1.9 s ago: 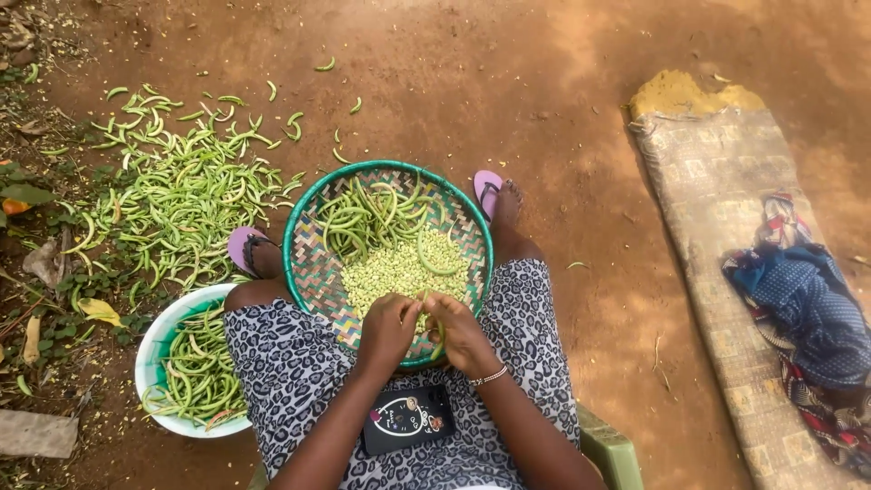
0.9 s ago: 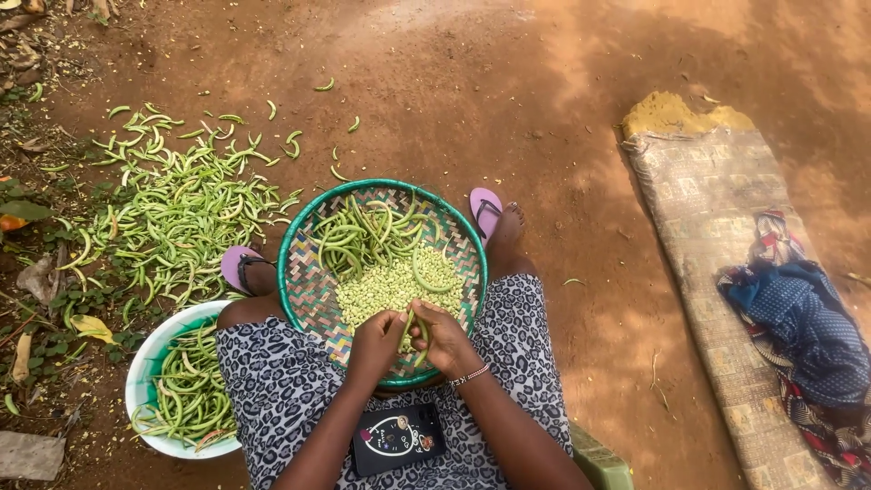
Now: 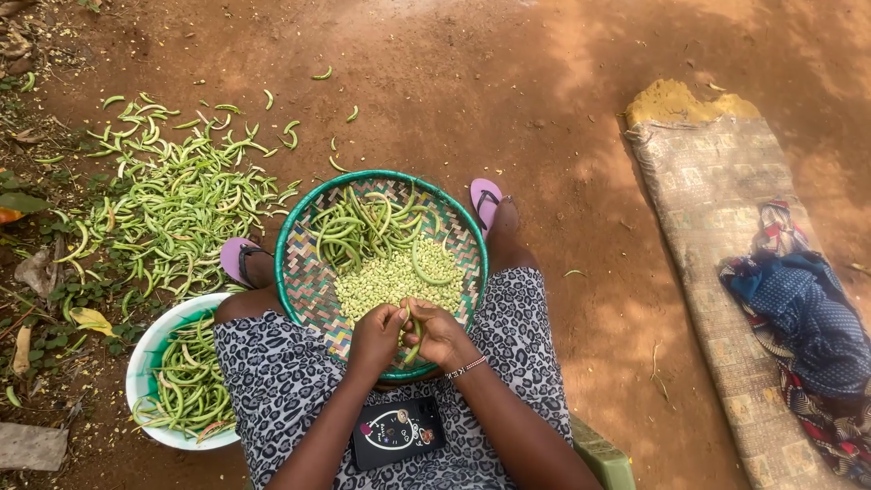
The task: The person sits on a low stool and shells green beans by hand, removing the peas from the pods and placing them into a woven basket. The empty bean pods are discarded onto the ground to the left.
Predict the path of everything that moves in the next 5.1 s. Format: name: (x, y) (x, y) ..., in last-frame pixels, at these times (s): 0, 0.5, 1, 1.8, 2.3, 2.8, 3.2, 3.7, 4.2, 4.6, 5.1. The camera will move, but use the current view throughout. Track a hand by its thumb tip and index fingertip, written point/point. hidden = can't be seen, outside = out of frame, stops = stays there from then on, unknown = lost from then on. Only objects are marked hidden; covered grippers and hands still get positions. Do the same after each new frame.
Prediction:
green bean pod: (416, 336) (418, 335) (415, 345) (411, 317) (285, 216) hidden hidden hidden hidden hidden hidden
green bean pod: (419, 274) (419, 274) (419, 274) (419, 274) (420, 265) (421, 258) (413, 292) (414, 289) (410, 307) (417, 308) (404, 297)
left hand: (404, 311)/(408, 322) (410, 319)/(412, 322) (408, 319)/(406, 324) (424, 317)/(409, 294) (337, 299)/(340, 295) (358, 302)/(360, 293) (404, 318)/(398, 284) (394, 309)/(400, 311) (409, 312)/(404, 327) (372, 301)/(383, 311) (397, 304)/(404, 307)
right hand: (409, 299)/(401, 304) (407, 296)/(403, 303) (404, 293)/(402, 305) (421, 290)/(408, 300) (374, 193)/(340, 199) (421, 279)/(427, 277) (423, 290)/(415, 287) (405, 285)/(394, 285) (419, 273)/(404, 300) (413, 293)/(422, 315) (404, 288)/(397, 289)

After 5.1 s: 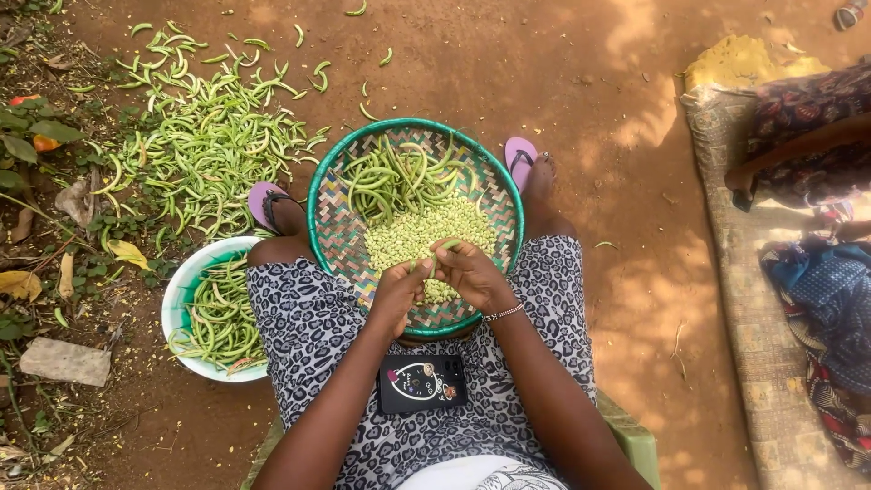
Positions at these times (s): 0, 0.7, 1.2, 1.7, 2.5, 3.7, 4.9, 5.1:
green bean pod: (437, 256) (415, 267) (414, 259) (415, 261) (414, 261) (414, 264) (400, 246) (404, 253)
left hand: (430, 263)/(437, 266) (408, 271)/(413, 281) (400, 262)/(406, 275) (420, 259)/(423, 261) (405, 259)/(409, 275) (431, 274)/(417, 263) (390, 259)/(397, 249) (421, 256)/(429, 242)
right hand: (438, 247)/(430, 247) (427, 249)/(427, 265) (427, 257)/(420, 253) (436, 246)/(426, 247) (423, 254)/(415, 254) (426, 257)/(426, 245) (404, 244)/(400, 232) (415, 267)/(409, 268)

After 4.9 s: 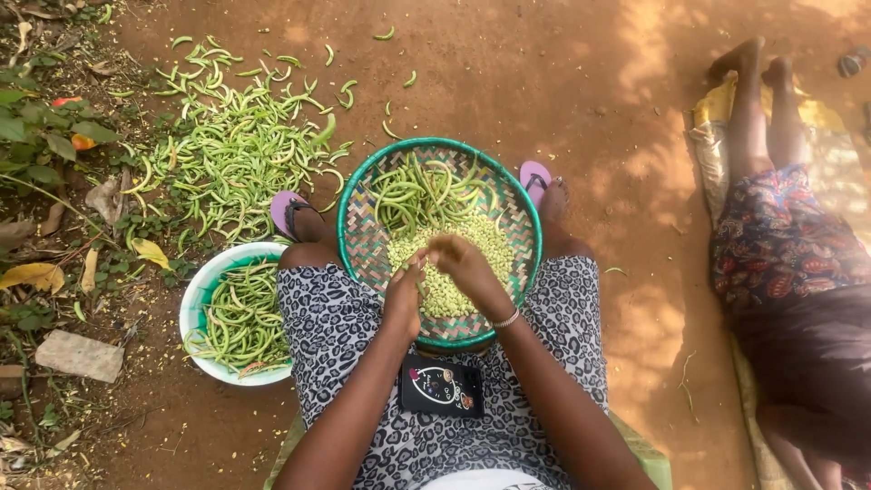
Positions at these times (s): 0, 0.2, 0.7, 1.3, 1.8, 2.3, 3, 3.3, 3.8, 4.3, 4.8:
green bean pod: (426, 256) (429, 263) (437, 279) (445, 296) (441, 301) (470, 282) (479, 283) (467, 291) (462, 289) (454, 280) (453, 290)
black phone with stickers: (441, 387) (441, 387) (441, 387) (441, 387) (441, 387) (452, 384) (400, 477) (414, 480) (412, 471) stops
left hand: (415, 268)/(420, 260) (446, 267)/(453, 254) (458, 274)/(468, 272) (390, 259)/(402, 254) (210, 215)/(130, 124) (429, 399)/(439, 360) outside/(397, 481) outside (458, 293)/(453, 288) (451, 287)/(446, 282) (455, 299)/(451, 295)
right hand: (431, 254)/(427, 243) (438, 277)/(432, 278) (468, 274)/(454, 274) (452, 285)/(437, 286) (441, 288)/(432, 298) (478, 270)/(463, 268) (482, 271)/(470, 269) (468, 284)/(461, 281) (466, 280)/(454, 275) (461, 269)/(447, 268) (457, 281)/(445, 278)

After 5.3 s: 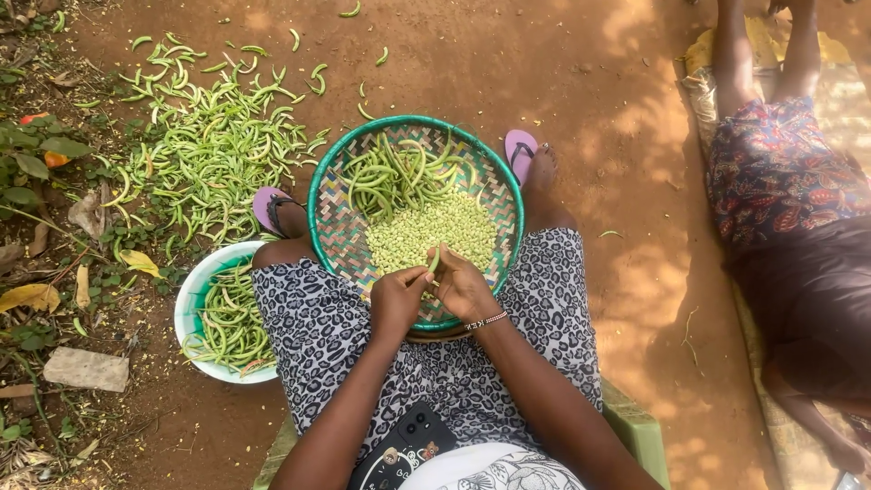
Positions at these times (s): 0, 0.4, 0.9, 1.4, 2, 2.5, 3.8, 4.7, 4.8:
green bean pod: (434, 264) (441, 267) (432, 264) (427, 278) (429, 279) (431, 279) (414, 270) (431, 264) (431, 263)
left hand: (427, 272)/(424, 269) (433, 271)/(432, 264) (417, 269)/(433, 277) (418, 260)/(426, 283) (420, 262)/(425, 270) (424, 269)/(429, 279) (405, 255)/(411, 257) (419, 267)/(427, 275) (414, 266)/(422, 272)
right hand: (443, 244)/(428, 251) (444, 248)/(438, 253) (442, 253)/(434, 258) (427, 251)/(426, 264) (430, 252)/(430, 264) (432, 254)/(433, 269) (425, 256)/(429, 258) (423, 255)/(437, 255) (427, 256)/(440, 255)

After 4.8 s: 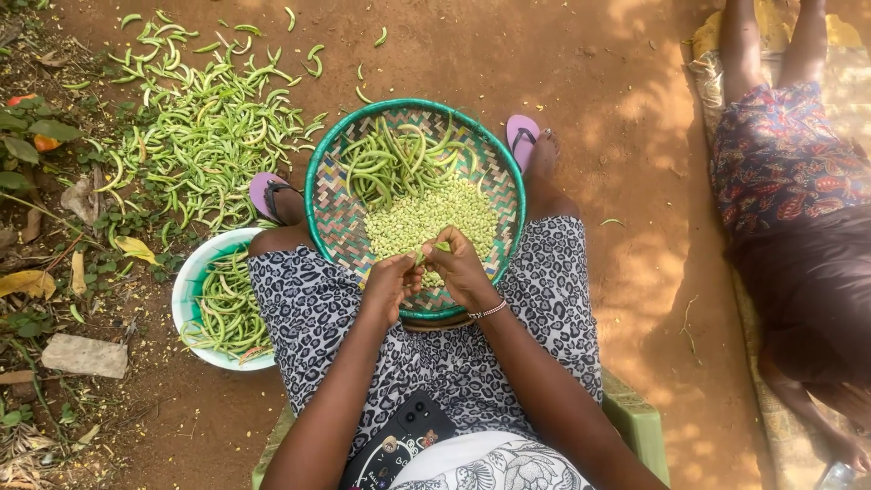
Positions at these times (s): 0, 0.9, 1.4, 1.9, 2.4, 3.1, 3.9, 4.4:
green bean pod: (430, 252) (418, 260) (450, 251) (436, 263) (426, 222) hidden hidden hidden
green bean pod: hidden hidden hidden hidden hidden (397, 161) (435, 265) (447, 281)
left hand: (413, 255)/(421, 261) (403, 250)/(409, 257) (399, 244)/(400, 246) (433, 265)/(436, 251) (394, 254)/(395, 243) (391, 254)/(382, 238) (437, 265)/(425, 286) (442, 286)/(433, 303)
right hand: (426, 245)/(439, 244) (424, 249)/(424, 245) (428, 248)/(435, 247) (436, 240)/(427, 241) (427, 207)/(419, 204) (402, 165)/(400, 158) (435, 258)/(429, 256) (450, 274)/(437, 275)

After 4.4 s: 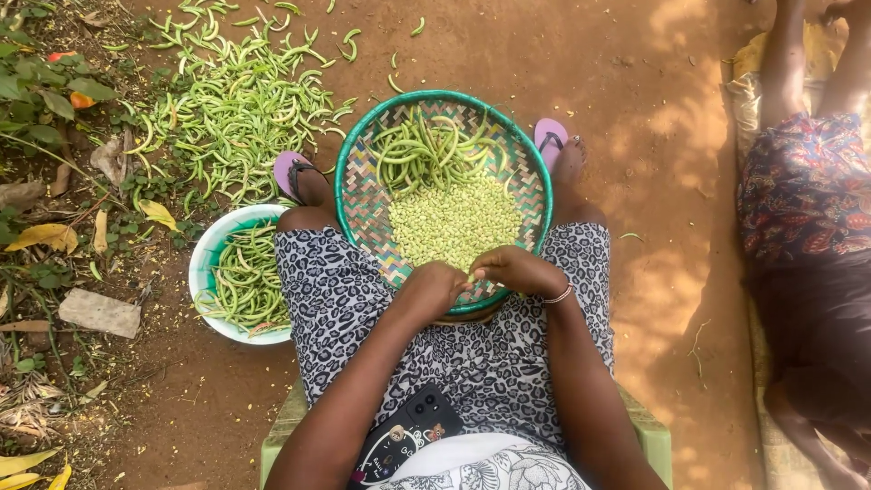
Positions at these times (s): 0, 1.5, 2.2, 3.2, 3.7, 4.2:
green bean pod: (470, 278) (433, 243) (437, 261) (455, 243) (454, 251) (446, 250)
left hand: (465, 282)/(454, 298) (428, 226)/(438, 235) (437, 249)/(439, 249) (463, 249)/(453, 240) (447, 258)/(444, 254) (453, 252)/(445, 247)
right hand: (474, 271)/(460, 270) (437, 243)/(424, 258) (444, 239)/(441, 265) (472, 225)/(463, 230) (456, 234)/(460, 237) (450, 246)/(444, 243)

